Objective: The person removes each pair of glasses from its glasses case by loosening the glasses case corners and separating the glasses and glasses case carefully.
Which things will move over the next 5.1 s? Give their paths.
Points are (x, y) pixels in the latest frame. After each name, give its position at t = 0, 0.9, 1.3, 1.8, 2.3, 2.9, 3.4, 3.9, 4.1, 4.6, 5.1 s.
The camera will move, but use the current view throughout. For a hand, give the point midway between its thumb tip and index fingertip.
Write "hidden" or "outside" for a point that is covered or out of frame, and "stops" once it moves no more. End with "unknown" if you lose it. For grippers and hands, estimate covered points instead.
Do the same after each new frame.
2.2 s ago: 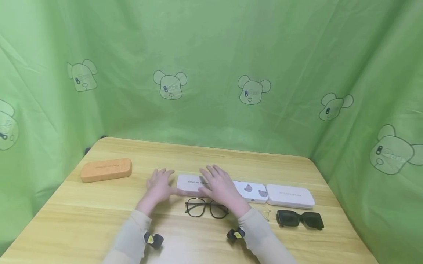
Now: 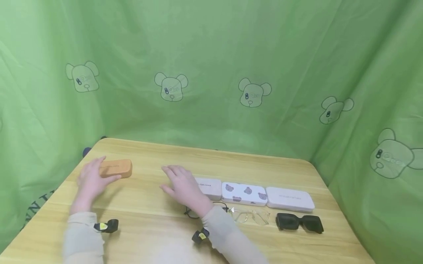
orange glasses case: (108, 169) (108, 169) (108, 169) (108, 169) (108, 170) (110, 169) (115, 166) (122, 167) (127, 168) (138, 171) (144, 174)
left hand: (125, 164) (115, 165) (112, 168) (111, 169) (112, 170) (115, 168) (119, 165) (127, 167) (132, 168) (141, 170) (148, 173)
right hand: (173, 175) (152, 174) (148, 171) (142, 168) (139, 168) (137, 167) (142, 165) (151, 167) (156, 169) (165, 172) (170, 176)

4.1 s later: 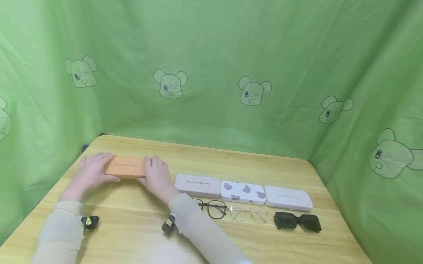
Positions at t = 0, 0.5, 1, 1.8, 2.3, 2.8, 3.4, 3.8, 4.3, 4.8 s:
orange glasses case: (125, 166) (136, 169) (143, 172) (150, 178) stops
left hand: (130, 166) (140, 168) (146, 171) (153, 176) (155, 177) (156, 177) (154, 176) (150, 171) (148, 172) (151, 178)
right hand: (154, 168) (163, 171) (169, 175) (175, 179) (177, 181) (177, 182) (177, 181) (174, 176) (165, 177) (164, 180)

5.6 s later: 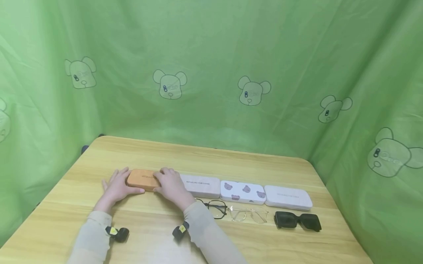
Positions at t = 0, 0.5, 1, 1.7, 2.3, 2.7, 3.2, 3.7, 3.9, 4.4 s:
right hand: (165, 180) (165, 176) (166, 173) (166, 171) (165, 169) (165, 170) (165, 170) (166, 168) stops

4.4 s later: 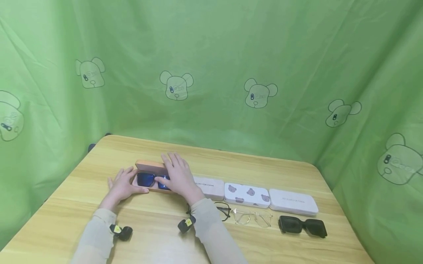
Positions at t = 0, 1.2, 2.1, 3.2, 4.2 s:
right hand: (170, 165) (163, 169) (161, 177) (165, 177) (166, 177)

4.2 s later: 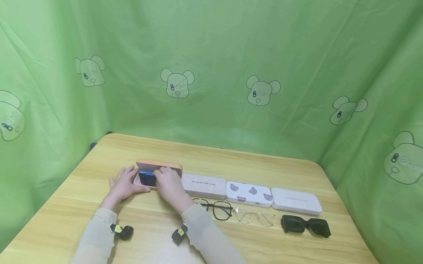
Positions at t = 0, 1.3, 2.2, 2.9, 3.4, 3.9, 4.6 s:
blue-lens sunglasses: (158, 179) (157, 185) (156, 196) (157, 202) (158, 203) (160, 203) (162, 203)
right hand: (167, 176) (166, 178) (166, 189) (167, 194) (169, 196) stops

